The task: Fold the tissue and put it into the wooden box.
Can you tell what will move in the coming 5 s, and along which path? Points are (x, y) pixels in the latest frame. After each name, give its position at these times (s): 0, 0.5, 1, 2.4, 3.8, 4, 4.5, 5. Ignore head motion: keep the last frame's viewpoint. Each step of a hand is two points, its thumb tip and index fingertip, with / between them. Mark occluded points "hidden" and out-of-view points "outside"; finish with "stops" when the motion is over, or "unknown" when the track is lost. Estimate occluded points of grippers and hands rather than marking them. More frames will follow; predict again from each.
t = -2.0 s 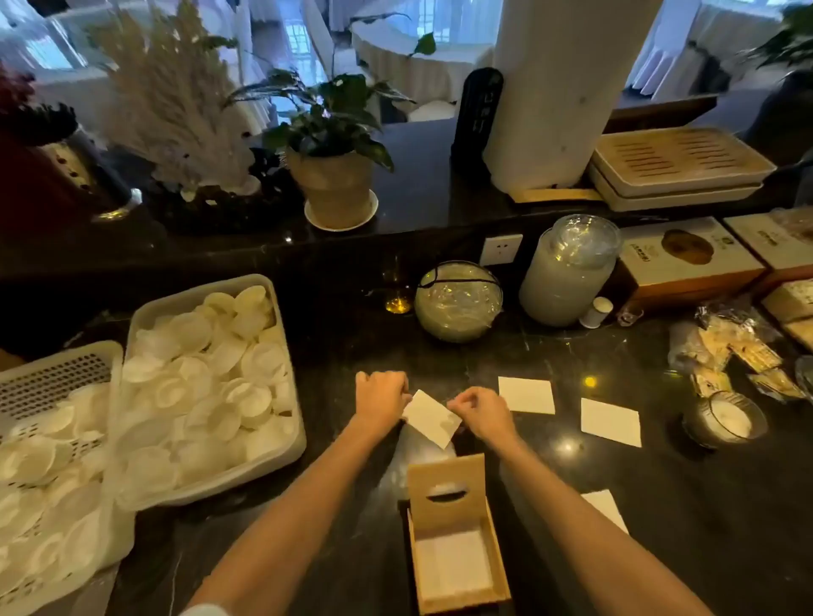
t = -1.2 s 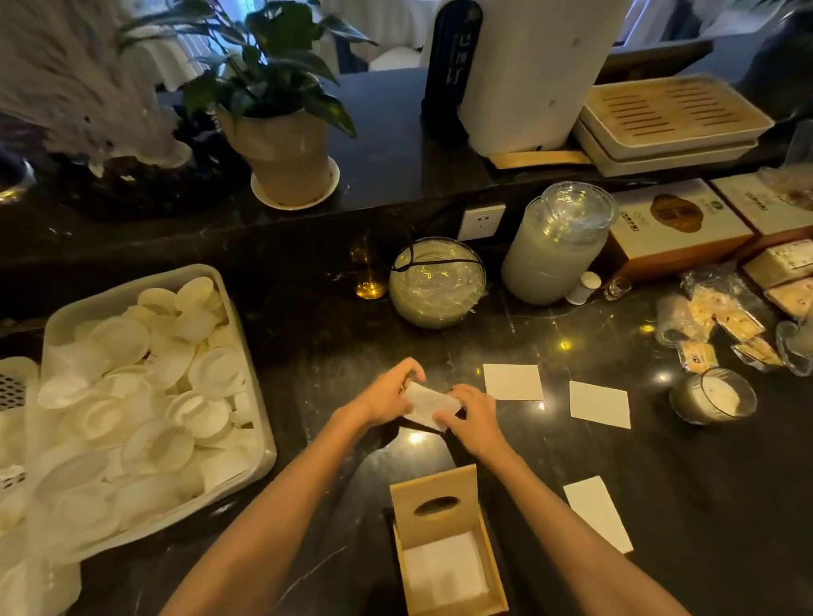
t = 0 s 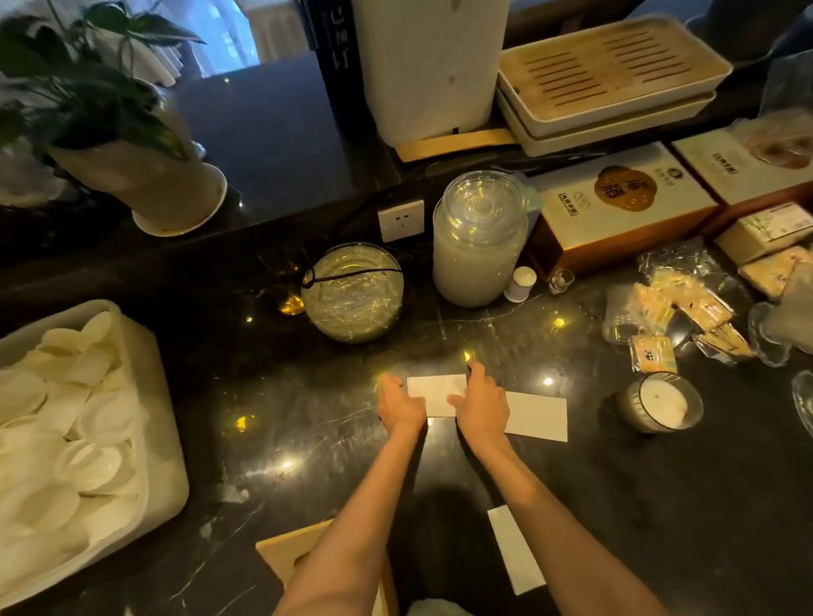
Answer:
white folded tissue: (437, 394) (448, 400) (511, 413) (531, 562) (545, 569) (543, 568) (542, 565) (534, 569)
left hand: (415, 404)/(406, 387) (429, 411)/(420, 399) (483, 412)/(484, 401) (510, 529)/(516, 506) (519, 598)/(534, 563) (519, 588)/(537, 567) (512, 575)/(507, 554) (528, 590)/(506, 542)
right hand: (450, 397)/(472, 367) (457, 407)/(473, 368) (532, 409)/(536, 406) (541, 590)/(561, 564) (567, 575)/(559, 515) (564, 575)/(555, 518) (571, 554)/(555, 523) (558, 554)/(547, 510)

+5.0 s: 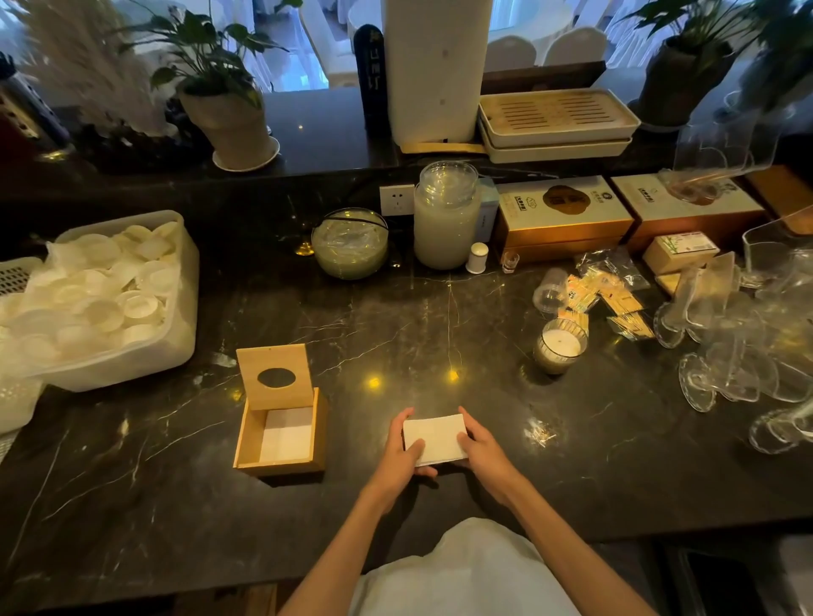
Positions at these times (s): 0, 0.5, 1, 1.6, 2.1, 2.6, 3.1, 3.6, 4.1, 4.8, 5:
white folded tissue: (436, 439) (431, 442) (385, 433) (326, 415) (272, 436) (279, 449) (277, 449) (270, 448) (263, 447) (259, 450) (254, 446)
wooden tissue box with lid: (281, 419) (281, 419) (281, 419) (301, 418) (310, 419) (309, 421) (306, 420) (305, 419) (303, 419) stops
left hand: (424, 443)/(417, 412) (416, 437)/(411, 416) (365, 429)/(362, 416) (248, 409)/(250, 392) (246, 429)/(261, 396) (248, 428)/(264, 395) (245, 429)/(262, 396) (245, 430)/(262, 397) (245, 428)/(261, 394) (242, 430)/(259, 395) (244, 427)/(254, 392)
right hand: (457, 434)/(459, 410) (439, 435)/(448, 410) (398, 429)/(400, 408) (321, 420)/(327, 409) (280, 424)/(272, 415) (287, 438)/(284, 431) (282, 445)/(283, 430) (279, 444)/(280, 424) (262, 450)/(272, 423) (252, 450)/(270, 427) (251, 445)/(257, 420)

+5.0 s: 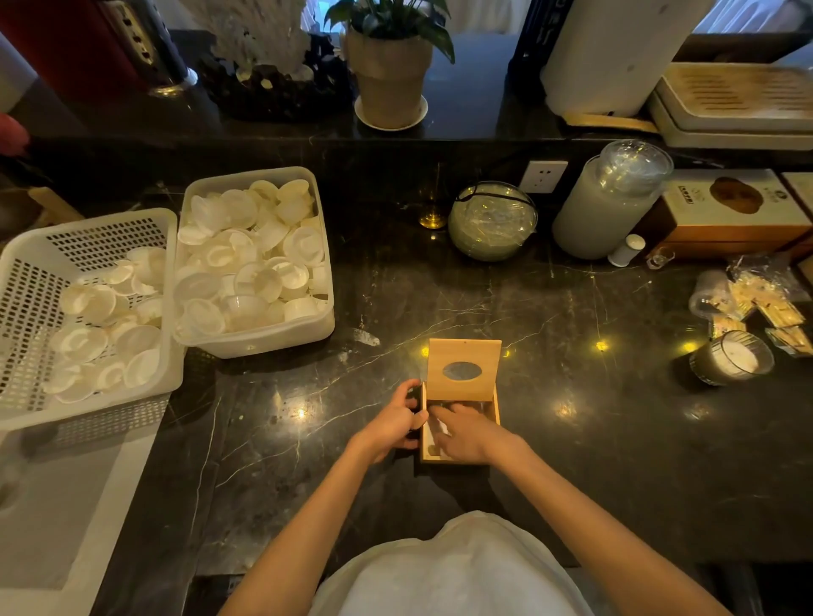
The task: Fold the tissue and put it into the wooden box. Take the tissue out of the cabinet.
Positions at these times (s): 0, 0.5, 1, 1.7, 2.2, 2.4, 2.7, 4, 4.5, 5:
white folded tissue: (434, 438) (460, 434) stops
thick stack of white tissues: hidden hidden hidden hidden hidden hidden hidden (292, 503) (293, 550) (360, 605)
left hand: (424, 417)/(424, 380) (438, 442)/(432, 427) (446, 438)/(439, 443) (401, 502)/(412, 514) outside outside outside unknown
right hand: (436, 437)/(428, 410) (469, 431)/(479, 434) (473, 438)/(478, 442) (483, 501)/(482, 515) outside/(286, 615) (307, 613)/(312, 545) (312, 595)/(318, 548) (301, 498)/(302, 504) (312, 556)/(311, 538) (378, 608)/(377, 576)

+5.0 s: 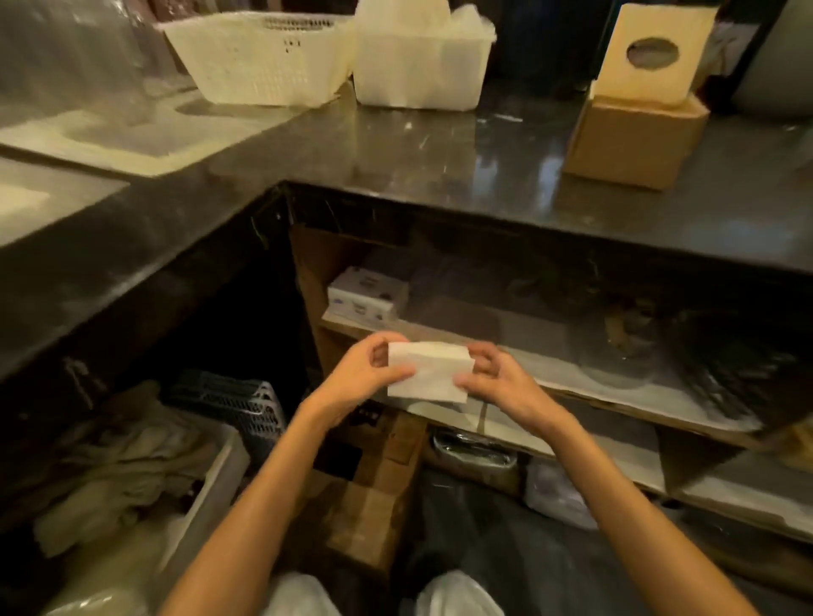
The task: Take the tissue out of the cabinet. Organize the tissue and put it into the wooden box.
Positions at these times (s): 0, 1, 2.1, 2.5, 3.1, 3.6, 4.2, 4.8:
wooden tissue box with lid: (638, 112) (638, 112) (638, 112) (638, 112) (638, 112) (628, 119) (619, 153) (620, 163)
thick stack of white tissues: (429, 371) outside outside outside outside outside (792, 28) (634, 118)
left hand: (414, 370)/(412, 346) outside outside outside outside (642, 16)/(635, 30) (604, 82)/(584, 94) (574, 100)/(576, 112)
right hand: (454, 378)/(457, 354) outside outside outside outside outside outside/(758, 66) (642, 101)/(611, 126)

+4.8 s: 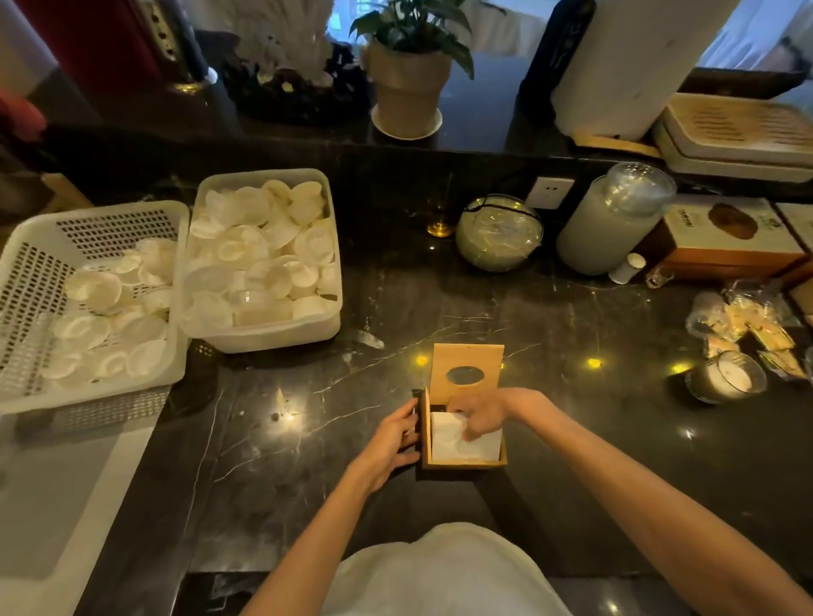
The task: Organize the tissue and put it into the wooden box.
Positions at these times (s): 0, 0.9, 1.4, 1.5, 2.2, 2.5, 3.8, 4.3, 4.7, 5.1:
thick stack of white tissues: (462, 437) (461, 435) (450, 437) (450, 436) (454, 429) (471, 434) (468, 432) (471, 433) (476, 431) (472, 420)
left hand: (416, 423)/(422, 402) (427, 418)/(425, 386) (429, 416)/(424, 385) (429, 415)/(423, 386) (432, 424)/(432, 414) (444, 447)/(449, 411) (442, 453)/(437, 428) (436, 453)/(433, 427) (439, 417)/(445, 414) (420, 384)/(451, 391)
right hand: (464, 438)/(450, 420) (450, 432)/(445, 432) (457, 436)/(445, 422) (455, 436)/(446, 423) (473, 429)/(439, 407) (493, 440)/(484, 423) (469, 449)/(482, 417) (486, 446)/(479, 413) (494, 428)/(482, 405) (524, 382)/(491, 385)

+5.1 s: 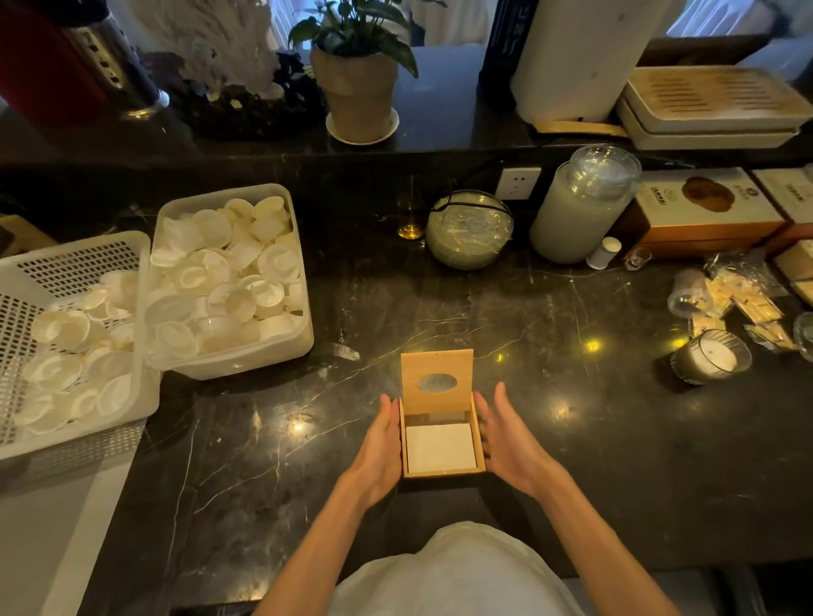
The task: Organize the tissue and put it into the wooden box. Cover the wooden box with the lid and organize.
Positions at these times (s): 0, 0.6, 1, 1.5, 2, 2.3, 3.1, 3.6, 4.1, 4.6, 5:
thick stack of white tissues: (441, 447) (441, 447) (441, 447) (441, 447) (441, 447) (441, 447) (441, 447) (434, 428) (437, 428) (433, 423) (433, 421)
left hand: (388, 398)/(422, 401) (387, 364)/(426, 379) (420, 421)/(401, 375) (416, 420)/(405, 376) (414, 419)/(406, 379) (414, 419)/(405, 379) (415, 420)/(405, 378) (430, 424)/(441, 414) (431, 419)/(433, 419) (434, 404)/(437, 407) (430, 416)/(431, 420)
right hand: (494, 386)/(466, 390) (487, 356)/(447, 369) (458, 411)/(474, 369) (424, 423)/(427, 418) (424, 430)/(430, 433) (434, 435)/(429, 421) (441, 430)/(439, 428) (451, 435)/(448, 432) (453, 434)/(450, 433) (437, 418)/(431, 415) (440, 423)/(436, 414)

